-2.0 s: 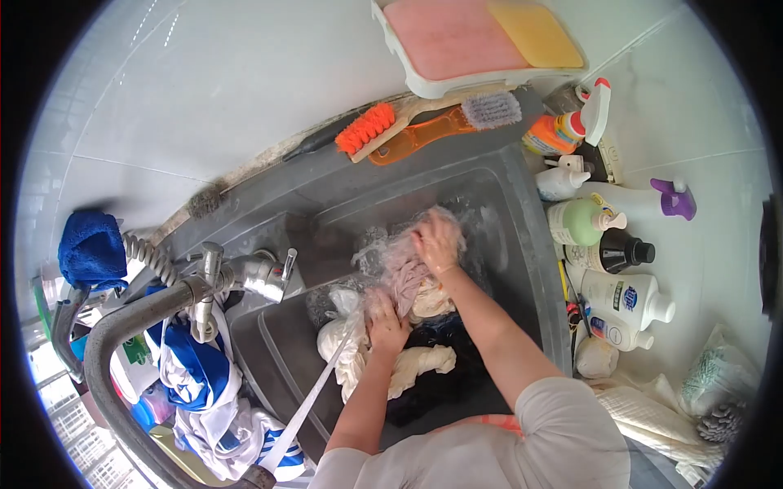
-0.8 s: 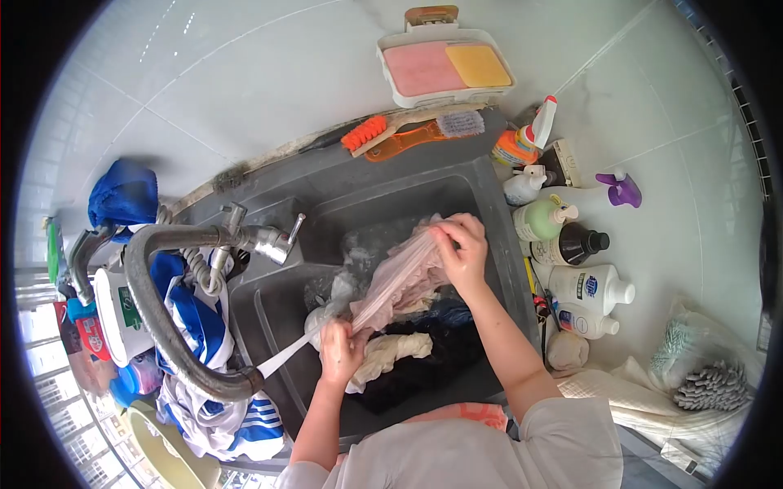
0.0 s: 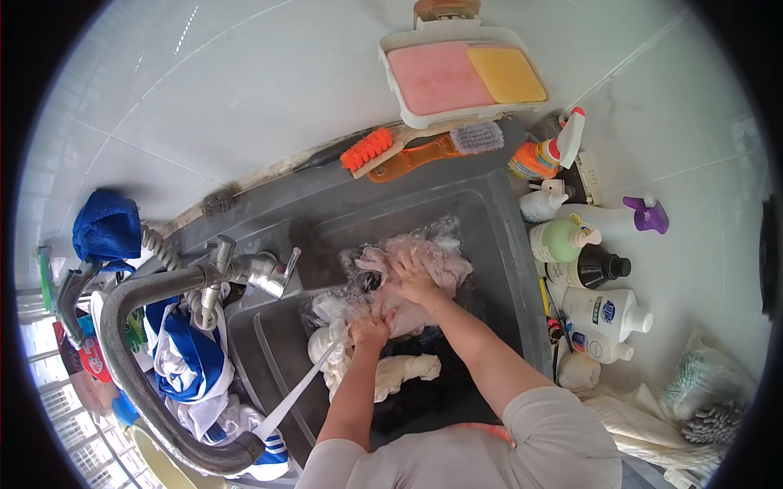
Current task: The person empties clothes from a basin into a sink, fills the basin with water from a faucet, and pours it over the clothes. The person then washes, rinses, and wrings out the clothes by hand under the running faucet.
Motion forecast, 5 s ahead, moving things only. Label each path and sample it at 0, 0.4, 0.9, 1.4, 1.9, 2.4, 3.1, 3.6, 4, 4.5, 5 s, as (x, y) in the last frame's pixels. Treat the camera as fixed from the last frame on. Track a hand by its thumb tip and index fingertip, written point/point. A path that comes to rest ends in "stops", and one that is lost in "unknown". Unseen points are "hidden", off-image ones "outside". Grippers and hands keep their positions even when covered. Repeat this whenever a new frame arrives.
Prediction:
pale pink garment: (410, 284) (421, 286) (427, 336) (421, 375) (409, 312) (370, 289) (387, 287) (384, 320) (395, 394) (389, 278) (388, 271)
left hand: (393, 317)/(377, 294) (403, 345)/(396, 322) (413, 357)/(409, 333) (371, 398)/(375, 398) (386, 304)/(374, 298) (386, 307)/(342, 289) (393, 314)/(377, 295) (393, 357)/(377, 357) (374, 410)/(337, 421) (389, 321)/(379, 296) (381, 318)/(375, 293)
right hand: (391, 287)/(391, 258) (386, 304)/(388, 279) (447, 362)/(459, 357) (533, 369)/(519, 345) (456, 334)/(456, 320) (383, 284)/(390, 252) (381, 298)/(382, 275) (408, 302)/(412, 290) (450, 348)/(432, 319) (382, 295)/(377, 266) (386, 292)/(385, 280)

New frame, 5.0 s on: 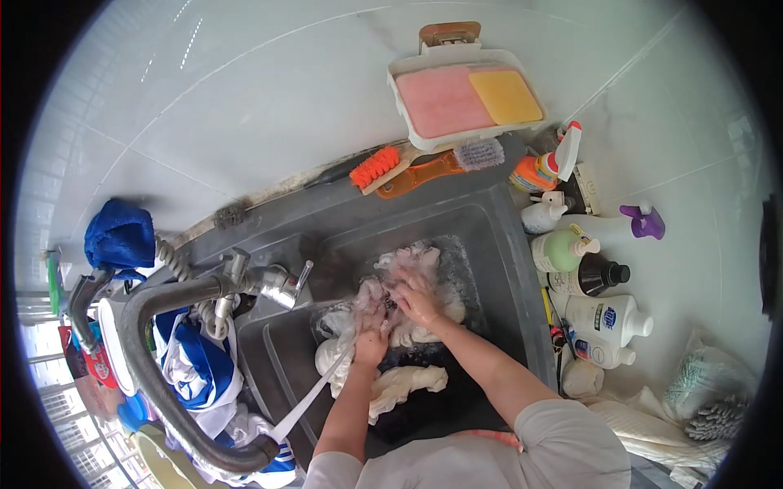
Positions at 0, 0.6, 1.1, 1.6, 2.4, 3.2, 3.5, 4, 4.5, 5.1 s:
pale pink garment: (394, 284) (396, 327) (437, 302) (401, 288) (383, 306) (390, 312) (398, 307) (398, 311) (386, 326) (415, 292)
left hand: (387, 330)/(381, 306) (402, 385)/(411, 368) (427, 340)/(412, 321) (410, 326)/(379, 305) (401, 334)/(395, 320) (411, 330)/(394, 313) (413, 323)/(404, 312) (413, 330)/(397, 314) (417, 333)/(407, 317) (403, 321)/(393, 306)
right hand: (392, 304)/(391, 292) (412, 291)/(397, 296) (450, 252)/(435, 257) (408, 291)/(407, 264) (381, 283)/(392, 284) (388, 282)/(394, 280) (405, 293)/(404, 284) (391, 276)/(396, 276) (379, 323)/(386, 322) (418, 298)/(411, 276)

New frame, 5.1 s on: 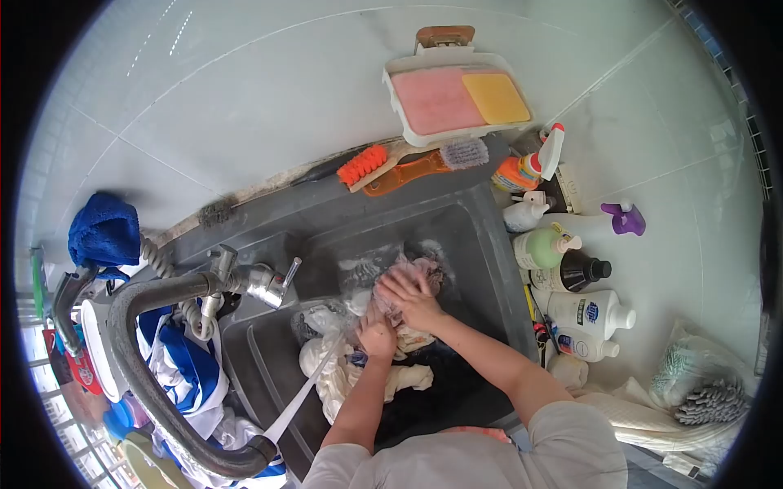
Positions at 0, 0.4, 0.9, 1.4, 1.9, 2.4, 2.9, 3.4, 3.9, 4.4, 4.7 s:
pale pink garment: (398, 291) (394, 277) (339, 338) (300, 354) (326, 377) (296, 371) (340, 342) (384, 432) (360, 379) (387, 453) (367, 443)
left hand: (386, 320)/(376, 306) (386, 313)/(369, 287) (364, 357)/(358, 329) (268, 383)/(316, 359) (280, 408)/(327, 397) (321, 416)/(312, 375) (351, 369)/(345, 359) (395, 483)/(411, 441) (397, 398)/(358, 372) outside/(423, 473) (405, 475)/(401, 456)
right hand: (401, 297)/(394, 275) (400, 291)/(385, 269) (352, 357)/(332, 326) (319, 373)/(296, 350) (328, 398)/(361, 355) (304, 375)/(287, 362) (362, 359)/(351, 321) (370, 444)/(367, 423) (334, 404)/(353, 398) (401, 462)/outside (381, 456)/(366, 458)

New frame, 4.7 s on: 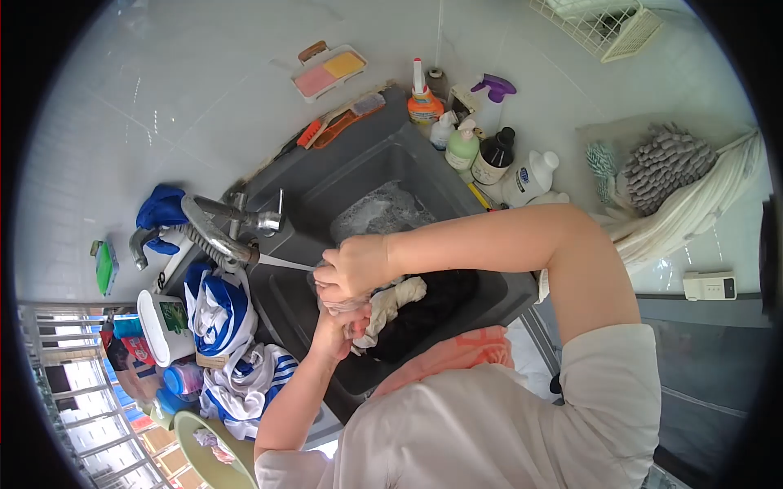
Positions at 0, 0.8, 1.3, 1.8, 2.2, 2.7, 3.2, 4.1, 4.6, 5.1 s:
pale pink garment: (344, 301) (363, 300) (190, 459) (210, 440) (210, 440) (210, 440) hidden hidden hidden hidden
cream garment with orange print: (396, 258) (396, 258) (396, 258) (385, 260) (391, 219) (389, 227) (377, 244) (364, 252) (367, 233) (361, 271)
left hand: (368, 312)/(365, 298) (365, 317)/(355, 312) (209, 457)/(186, 469) (340, 335)/(327, 320) (375, 258)/(371, 247) (377, 261)/(373, 248) (362, 258)/(354, 257) (354, 262)/(346, 260) (378, 261)/(352, 253) (377, 277)/(378, 273)
right hand: (343, 290)/(330, 288) (366, 307)/(348, 294) (402, 253)/(402, 219) (388, 257)/(390, 248) (401, 205)/(393, 186) (390, 197)/(391, 183) (382, 235)/(387, 219) (362, 236)/(370, 229) (372, 228)/(371, 211) (353, 261)/(358, 261)

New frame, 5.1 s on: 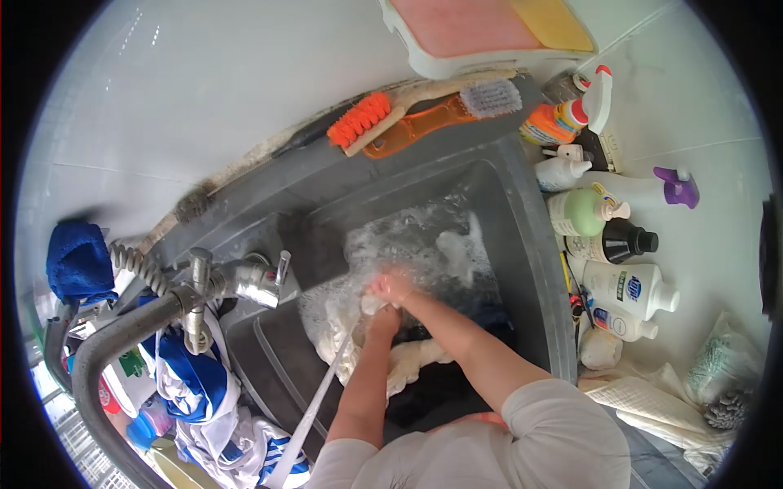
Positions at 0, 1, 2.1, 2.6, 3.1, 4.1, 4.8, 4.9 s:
cream garment with orange print: (374, 297) (376, 268) (385, 264) (370, 293) (393, 302) (384, 272) (377, 310) (372, 306)
left hand: (394, 309)/(394, 301) (353, 281)/(372, 274) (348, 285)/(358, 279) (359, 305)/(374, 296) (360, 291)/(356, 288) (348, 295)/(360, 288) (349, 306)/(367, 298) (350, 311)/(368, 304)
right hand: (370, 290)/(374, 288) (371, 286)/(376, 273) (391, 258)/(390, 238) (354, 314)/(364, 313) (403, 282)/(398, 260) (396, 238)/(403, 234) (340, 354)/(349, 347) (342, 354)/(351, 349)

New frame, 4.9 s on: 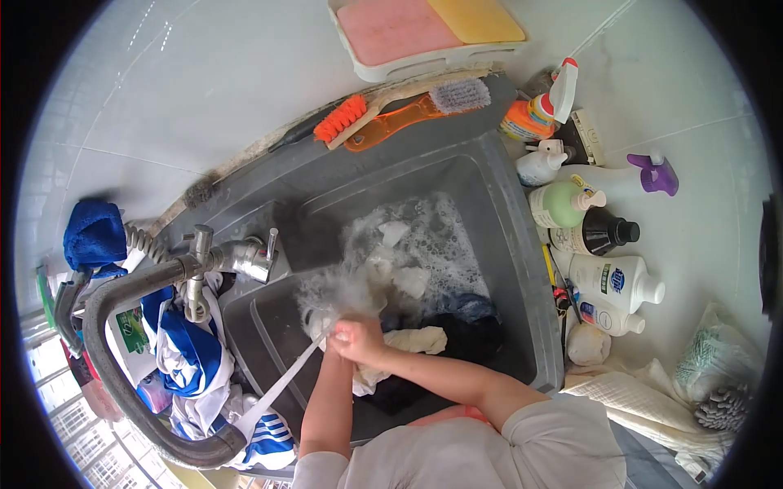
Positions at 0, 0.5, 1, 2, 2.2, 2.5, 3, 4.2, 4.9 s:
cream garment with orange print: (361, 293) (383, 287) (391, 266) (327, 325) (330, 344) (327, 363) (314, 355) (369, 439) (382, 367)
left hand: (341, 299)/(358, 292) (356, 307)/(353, 309) (385, 295)/(379, 270) (344, 324)/(347, 300) (307, 330)/(349, 310) (301, 351)/(345, 329) (298, 357)/(332, 347) (389, 449)/(395, 434) (381, 374)/(358, 353)
right hand: (330, 336)/(339, 333) (403, 252)/(408, 252) (405, 273)/(399, 244) (306, 336)/(298, 320) (272, 330)/(267, 317) (284, 342)/(282, 329) (354, 366)/(344, 348) (367, 425)/(344, 426) (385, 370)/(388, 358)

